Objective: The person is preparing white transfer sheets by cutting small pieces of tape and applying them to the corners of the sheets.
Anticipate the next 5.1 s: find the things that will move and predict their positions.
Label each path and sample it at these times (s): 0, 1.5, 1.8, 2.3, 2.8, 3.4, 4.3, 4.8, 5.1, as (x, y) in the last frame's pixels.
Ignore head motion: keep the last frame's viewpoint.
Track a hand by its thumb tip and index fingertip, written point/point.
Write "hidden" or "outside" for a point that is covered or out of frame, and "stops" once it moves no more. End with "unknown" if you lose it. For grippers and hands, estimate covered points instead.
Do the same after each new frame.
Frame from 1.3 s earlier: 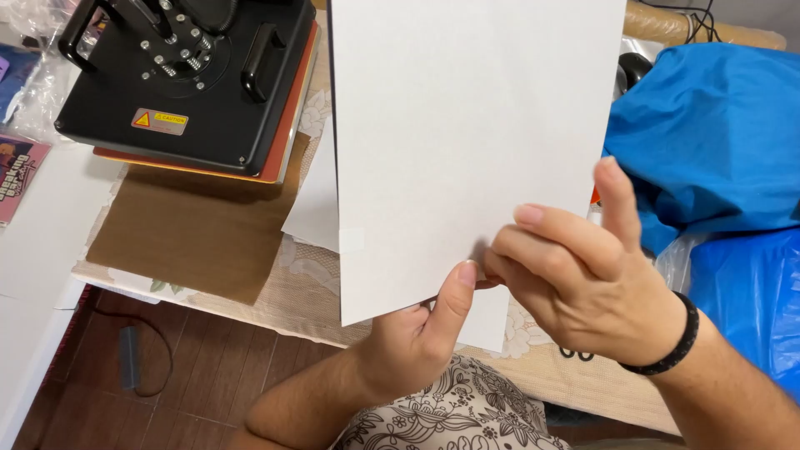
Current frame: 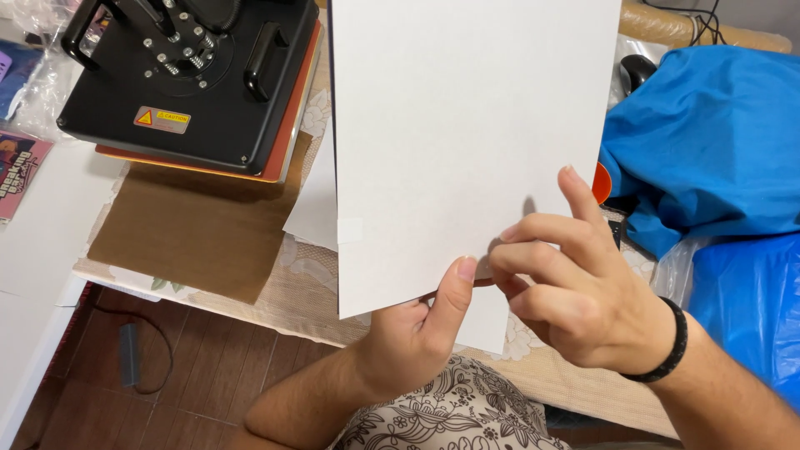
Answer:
white transfer sheet with taped edges: (472, 135) (468, 136) (472, 137) (456, 133) (453, 125) (484, 172) (488, 225) (496, 219) (527, 207)
left hand: (466, 268)/(488, 238) (472, 267)/(491, 246) (474, 269)/(488, 221) (468, 252)/(479, 231) (465, 244)/(475, 232) (471, 278)/(351, 152) (436, 223)/(431, 202) (489, 202)/(495, 218) (530, 207)/(521, 206)
right hand: (507, 274)/(534, 308) (506, 287)/(514, 270) (504, 270)/(497, 267) (510, 252)/(508, 270) (498, 266)/(502, 279) (616, 209)/(600, 206) (565, 211)/(563, 208) (539, 220)/(546, 214) (535, 217)/(546, 215)

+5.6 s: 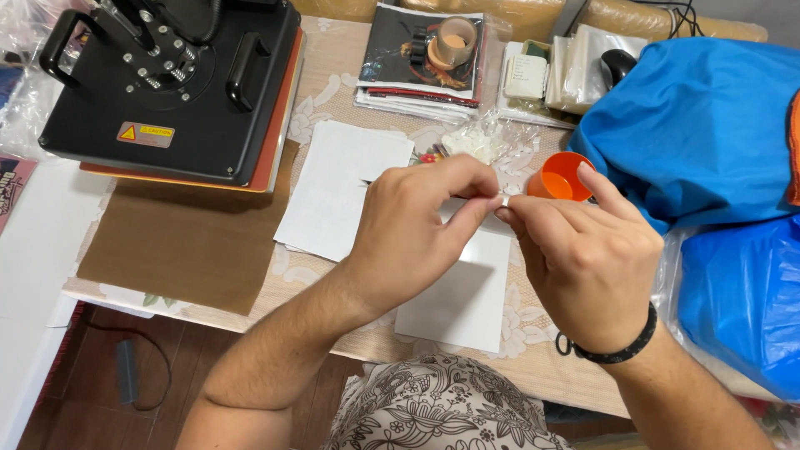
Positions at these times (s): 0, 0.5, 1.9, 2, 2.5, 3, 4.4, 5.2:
white transfer sheet with taped edges: (500, 201) (505, 207) (489, 148) (488, 145) (558, 141) (482, 179) (347, 195) (350, 190)
small stack of glossy white sheets: (458, 283) (458, 283) (458, 283) (458, 283) (458, 283) (458, 283) (458, 283) (467, 241)
left hand: (490, 199)/(489, 199) (484, 204)/(486, 215) (362, 184)/(355, 195) (361, 188)/(358, 199) (387, 213)/(392, 202) (397, 214)/(399, 200) (301, 215)/(272, 201) (421, 260)/(398, 259)
right hand: (513, 205)/(517, 216) (520, 208)/(514, 206) (614, 164)/(623, 142) (629, 158)/(630, 144) (551, 237)/(562, 230) (516, 225)/(523, 211) (385, 212)/(384, 204) (490, 281)/(514, 269)

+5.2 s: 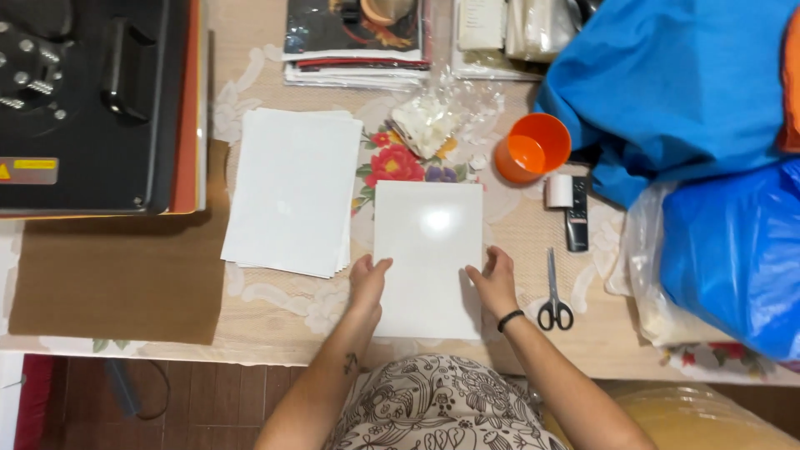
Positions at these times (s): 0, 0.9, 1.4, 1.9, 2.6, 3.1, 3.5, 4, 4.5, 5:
small stack of glossy white sheets: (428, 259) (445, 261) (444, 263) (442, 257) (427, 250) stops
folded orange cloth: (791, 81) (791, 81) (791, 81) (791, 81) (791, 81) outside outside outside outside outside
left hand: (390, 258)/(367, 257) (395, 268)/(389, 256) (385, 263)/(380, 241) (392, 248)/(382, 240) (394, 259)/(378, 235) (422, 254)/(412, 232) (420, 249)/(411, 228) (417, 255)/(409, 233) (411, 245)/(411, 228) (544, 101)/(549, 78)
right hand: (466, 269)/(491, 250) (497, 247)/(498, 244) (502, 244)/(498, 248) (493, 240)/(495, 244) (644, 185)/(652, 174) (782, 107)/outside outside outside unknown

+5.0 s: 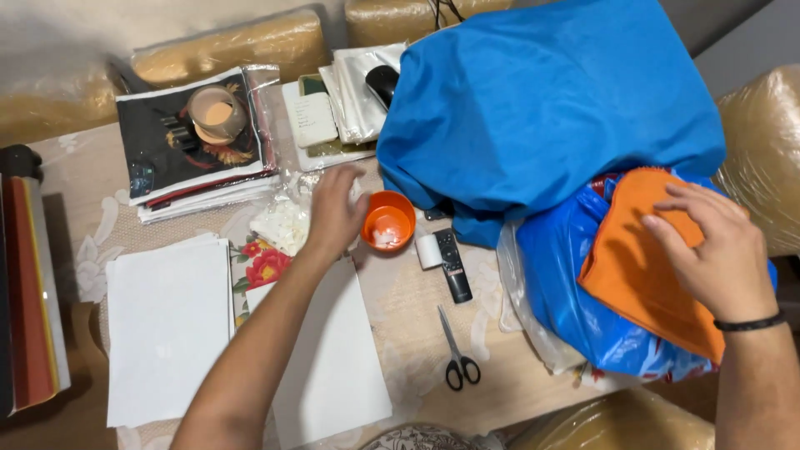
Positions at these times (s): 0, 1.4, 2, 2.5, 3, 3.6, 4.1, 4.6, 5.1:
large blue cloth cover: (544, 106) (622, 79) (698, 139) (703, 164) stops
light blue Sublistick paper pack: hidden (566, 76) (566, 76) (566, 76) (566, 76) (580, 69) (581, 62) stops
left hand: (366, 194)/(364, 173) (615, 157)/(642, 144) (544, 229)/(551, 204) (525, 157)/(532, 148) (509, 159)/(509, 135) (522, 157)/(523, 150) (531, 144)/(534, 137) (535, 143)/(543, 136) (537, 124)/(531, 122)
right hand: (642, 223)/(653, 210) outside unknown

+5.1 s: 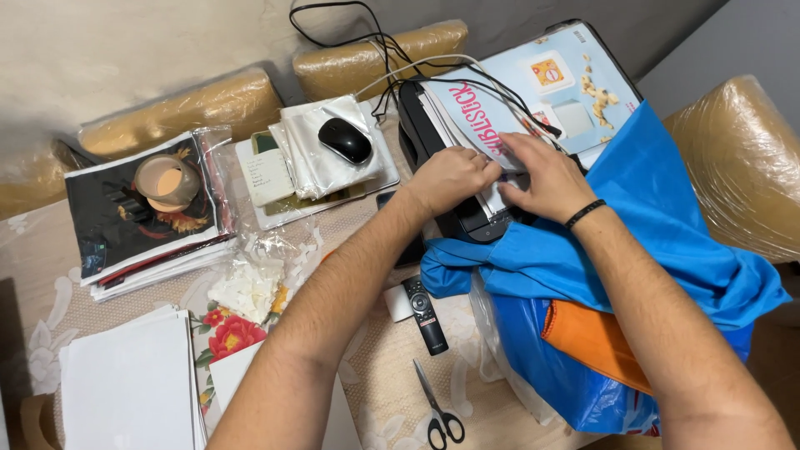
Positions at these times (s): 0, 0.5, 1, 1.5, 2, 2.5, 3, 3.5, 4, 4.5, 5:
light blue Sublistick paper pack: (531, 100) (534, 99) (532, 96) (529, 98) (528, 94) (531, 102) (527, 103) (522, 118) (522, 118) (522, 118) (530, 108)
purple and white Art-Jet paper pack: hidden (489, 157) (491, 155) (485, 158) (453, 184) (410, 215) (396, 214) (276, 248) (252, 356) (235, 432) (235, 432)
left hand: (490, 172)/(483, 171) (503, 211)/(514, 198) (499, 214)/(510, 203) (496, 202)/(493, 200) (457, 265)/(455, 256) (350, 304)/(353, 300) (320, 275)/(327, 272) (100, 353)/(102, 346) unknown
right hand: (506, 182)/(499, 139) (512, 143)/(503, 137) (512, 140)/(504, 136) (504, 146)/(495, 141) (516, 155)/(500, 142) (510, 168)/(496, 153) (514, 171)/(518, 161) (599, 309)/(567, 315) outside (468, 210)/(479, 160) (491, 180)/(498, 164)

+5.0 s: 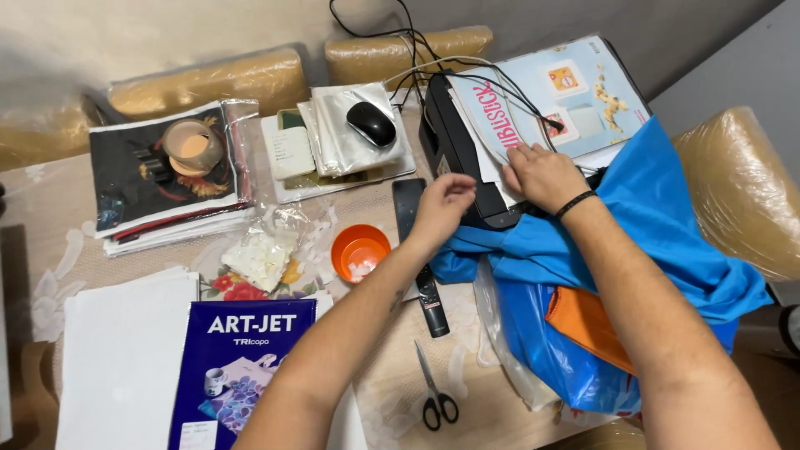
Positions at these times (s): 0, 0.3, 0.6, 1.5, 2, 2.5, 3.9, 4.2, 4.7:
purple and white Art-Jet paper pack: (240, 381) (240, 381) (240, 381) (240, 381) (240, 381) (255, 346) outside outside outside
left hand: (474, 197)/(473, 182) (479, 175)/(472, 171) (492, 163)/(492, 170) (511, 133)/(512, 144) (480, 194)/(482, 189) (203, 388)/(187, 371) outside outside (183, 431)/(191, 437)
right hand: (505, 168)/(513, 154) (532, 146)/(536, 148) (533, 143)/(536, 146) (539, 137)/(540, 145) (522, 178)/(533, 144) (356, 343)/(352, 319) outside outside outside

